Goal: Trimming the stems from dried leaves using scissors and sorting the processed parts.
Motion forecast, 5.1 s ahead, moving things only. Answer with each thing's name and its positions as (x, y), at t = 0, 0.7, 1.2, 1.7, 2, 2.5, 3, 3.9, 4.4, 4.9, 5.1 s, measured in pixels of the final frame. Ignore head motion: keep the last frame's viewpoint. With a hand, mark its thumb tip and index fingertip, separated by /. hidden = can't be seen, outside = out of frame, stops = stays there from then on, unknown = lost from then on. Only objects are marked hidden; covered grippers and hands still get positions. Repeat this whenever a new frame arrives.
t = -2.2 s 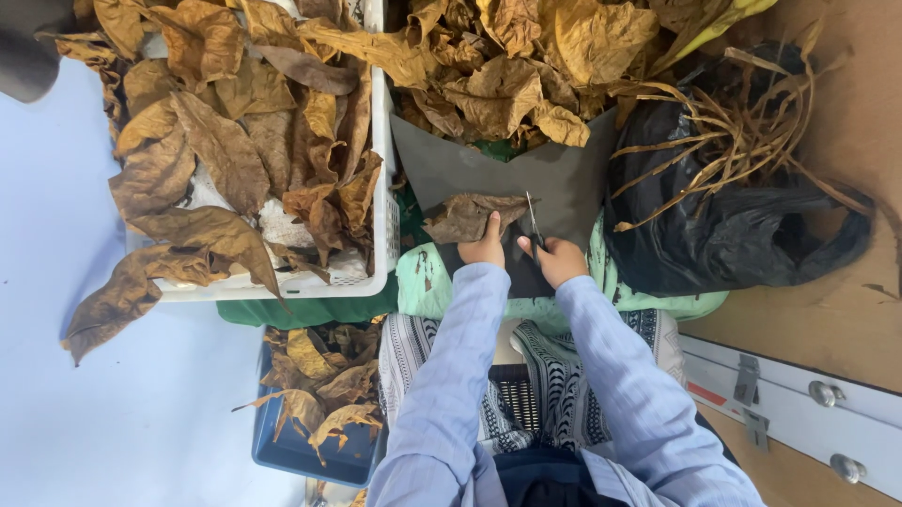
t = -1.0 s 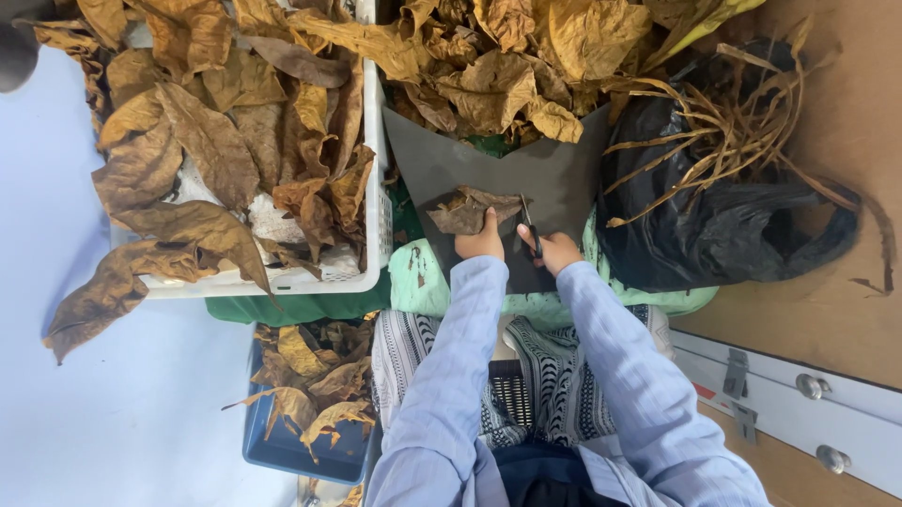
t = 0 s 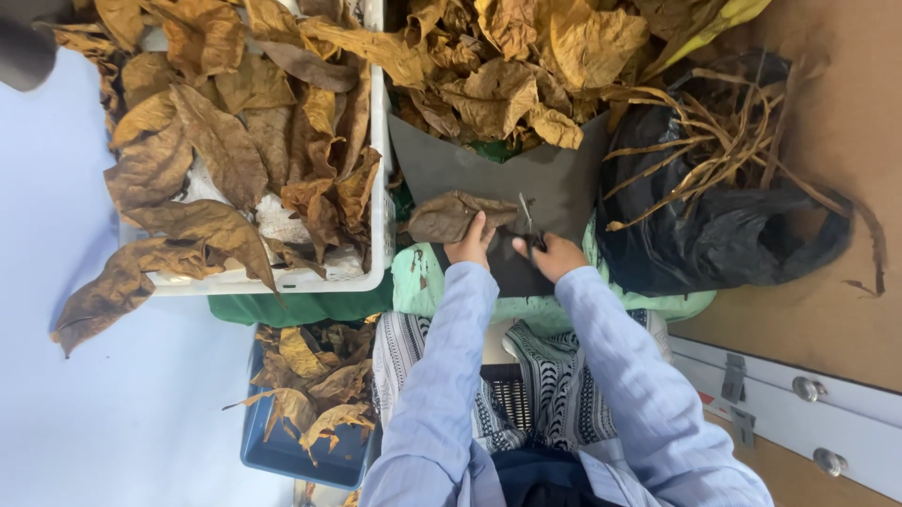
black-handled scissors: (531, 231) (525, 237) (525, 237) (525, 237) (527, 241) (549, 261) (535, 266) (527, 269) (525, 270) (520, 263) (519, 261)
brown dried leaf: (457, 217) (450, 214) (454, 212) (455, 213) (465, 212) (467, 183) (484, 172) (479, 186) stops
tiny stem tip: (531, 201) (647, 169) (764, 137) hidden hidden hidden hidden hidden hidden hidden hidden
left hand: (486, 210)/(460, 216) (473, 211)/(454, 222) (474, 217)/(454, 218) (482, 212)/(457, 216) (488, 215)/(464, 214) (487, 207)/(448, 203) (496, 207)/(459, 193) (490, 217)/(477, 216) stops
right hand: (513, 242)/(540, 255) (527, 197)/(536, 192) (776, 138)/(777, 135) (550, 244)/(557, 224) (531, 259)/(546, 237) (537, 279)/(552, 274) (532, 272)/(531, 285) (519, 271)/(531, 290) (515, 270)/(526, 289) (505, 259)/(515, 282) (506, 260)/(516, 282)

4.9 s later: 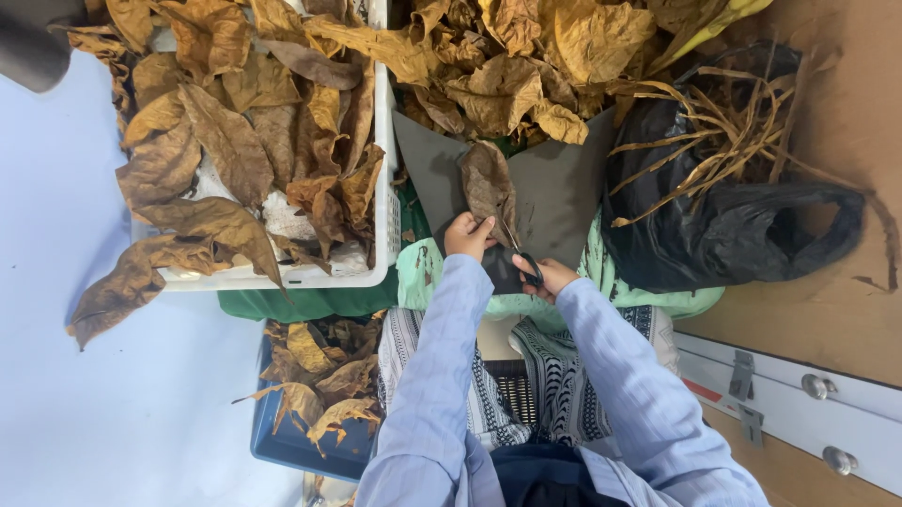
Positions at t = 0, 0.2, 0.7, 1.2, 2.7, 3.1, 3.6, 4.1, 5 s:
brown dried leaf: (488, 184) (488, 184) (489, 185) (488, 186) (489, 191) (492, 192) (491, 194) (490, 208) (490, 208)
right hand: (510, 255)/(519, 278) (510, 256)/(521, 278) (509, 259)/(523, 279) (503, 245)/(515, 268) (509, 238)/(510, 268) (502, 234)/(509, 264) (501, 246)/(515, 269) (524, 279)/(536, 292) (511, 248)/(531, 274)

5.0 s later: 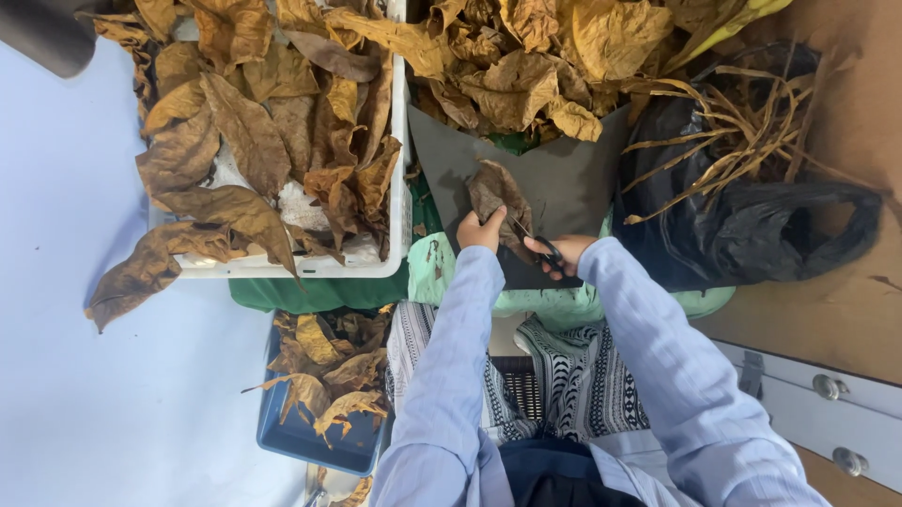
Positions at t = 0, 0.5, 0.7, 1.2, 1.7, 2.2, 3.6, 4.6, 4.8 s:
black-handled scissors: (541, 248) (523, 245) (523, 245) (529, 246) (525, 245) (522, 245) (514, 238) stops
left hand: (509, 210)/(497, 214) (508, 210)/(496, 213) (506, 210)/(495, 213) (509, 203)/(472, 195) (496, 187)/(479, 188) (489, 190)/(474, 189) (489, 192)/(482, 194) (493, 196)/(480, 195) (495, 198)/(481, 196)
right hand: (521, 245)/(540, 271) (509, 244)/(526, 270) (508, 249)/(526, 271) (515, 252)/(538, 275) (515, 254)/(537, 274) (510, 252)/(532, 272) (501, 244)/(517, 265) (502, 245)/(521, 265) (498, 237)/(517, 261)

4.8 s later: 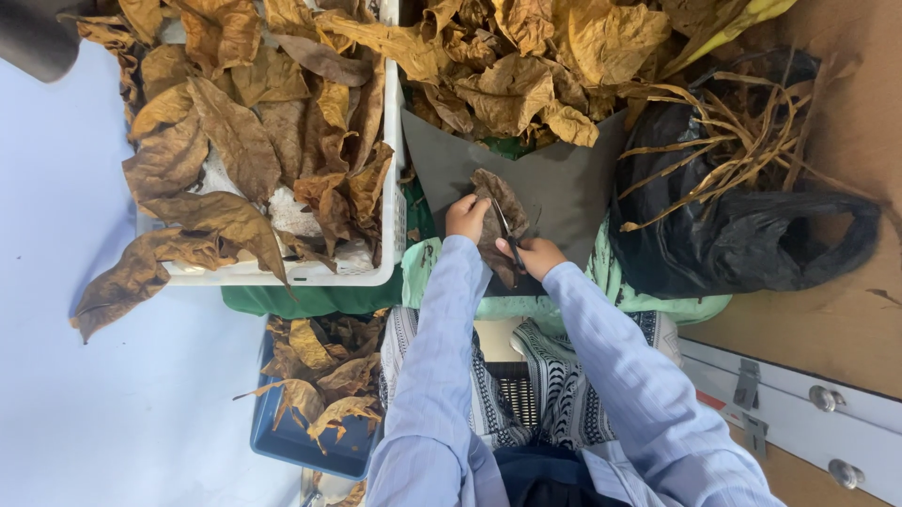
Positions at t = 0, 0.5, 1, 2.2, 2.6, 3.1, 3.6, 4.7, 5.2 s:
black-handled scissors: (509, 239) (515, 249) (539, 237) (511, 237) (529, 237) (533, 215) (535, 241) (521, 239) (518, 236)
right hand: (494, 243)/(513, 267) (500, 253)/(522, 272) (525, 236)/(537, 266) (495, 241)/(517, 264) (513, 250)/(547, 259) (530, 205)/(520, 241) (515, 237)/(533, 270) (506, 245)/(524, 258) (506, 243)/(524, 259)

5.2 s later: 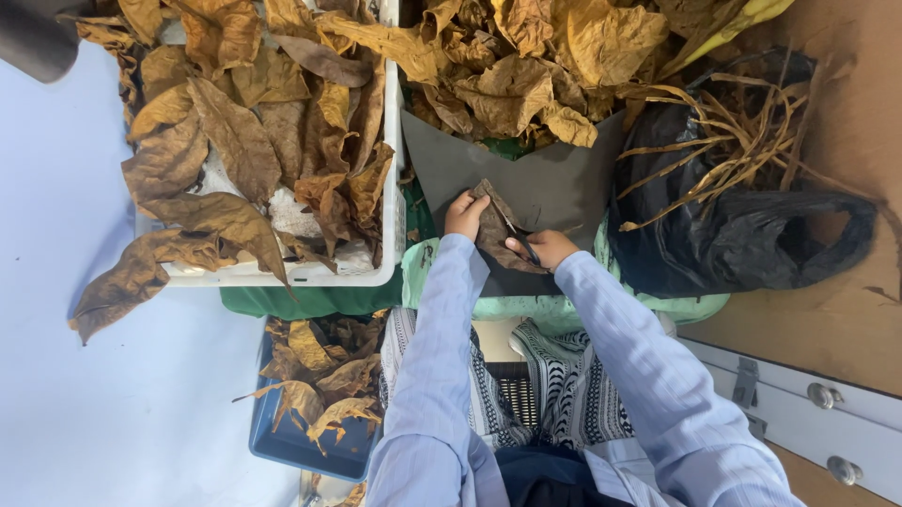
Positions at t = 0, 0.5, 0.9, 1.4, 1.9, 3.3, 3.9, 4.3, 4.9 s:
black-handled scissors: (517, 237) (520, 235) (524, 238) (519, 238) (544, 232) (513, 229) (510, 225) (510, 226) (571, 228)
brown dried leaf: (498, 228) (499, 227) (500, 227) (500, 231) (506, 235) (498, 239) (498, 249) (498, 250) (502, 232)
left hand: (491, 197)/(486, 195) (493, 204)/(489, 201) (490, 204)/(484, 201) (496, 195)/(486, 190) (501, 201)/(496, 195) (492, 195)/(493, 200) (494, 199)/(496, 204) (493, 199)/(495, 205) (473, 183)/(468, 187)
right hand: (505, 244)/(524, 260) (505, 234)/(525, 256) (506, 239)/(525, 257) (506, 242)/(517, 266) (526, 229)/(546, 259) (498, 233)/(517, 253) (495, 225)/(512, 248) (495, 227)/(514, 249) (541, 255)/(554, 242)

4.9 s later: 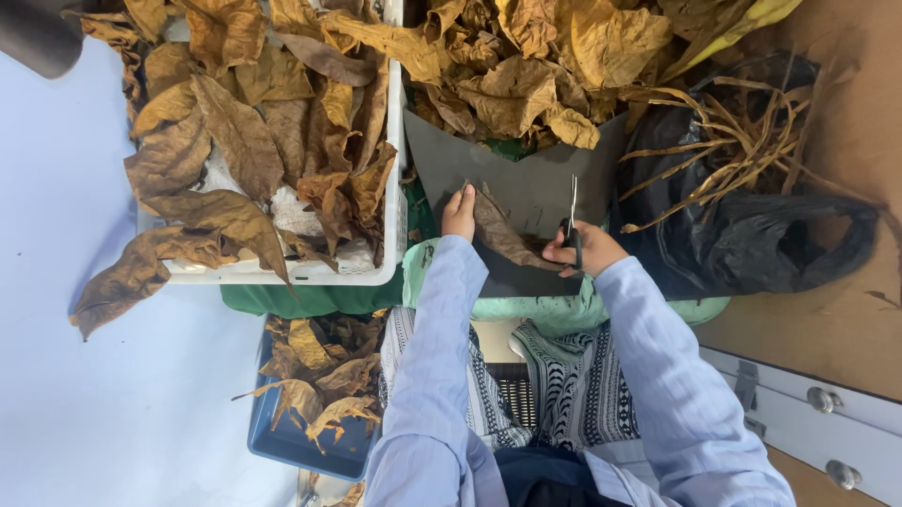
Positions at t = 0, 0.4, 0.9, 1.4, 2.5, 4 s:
black-handled scissors: (572, 228) (536, 236) (576, 221) (559, 245) (535, 265) (536, 263)
brown dried leaf: (503, 232) (488, 232) (518, 178) (469, 174) (473, 183) (475, 190)
long curved leaf stem strip: (498, 208) (497, 212) (513, 209) (529, 205) stops
left hand: (474, 183)/(469, 187) (451, 182)/(454, 185) (492, 191)/(488, 194) (496, 213)/(492, 213) (502, 218)/(498, 219) (502, 218)/(492, 213)
right hand: (542, 255)/(554, 242) (516, 263)/(530, 244) (543, 219)/(571, 215) (538, 245)/(544, 255) (519, 277)/(538, 296) (520, 275)/(543, 293)

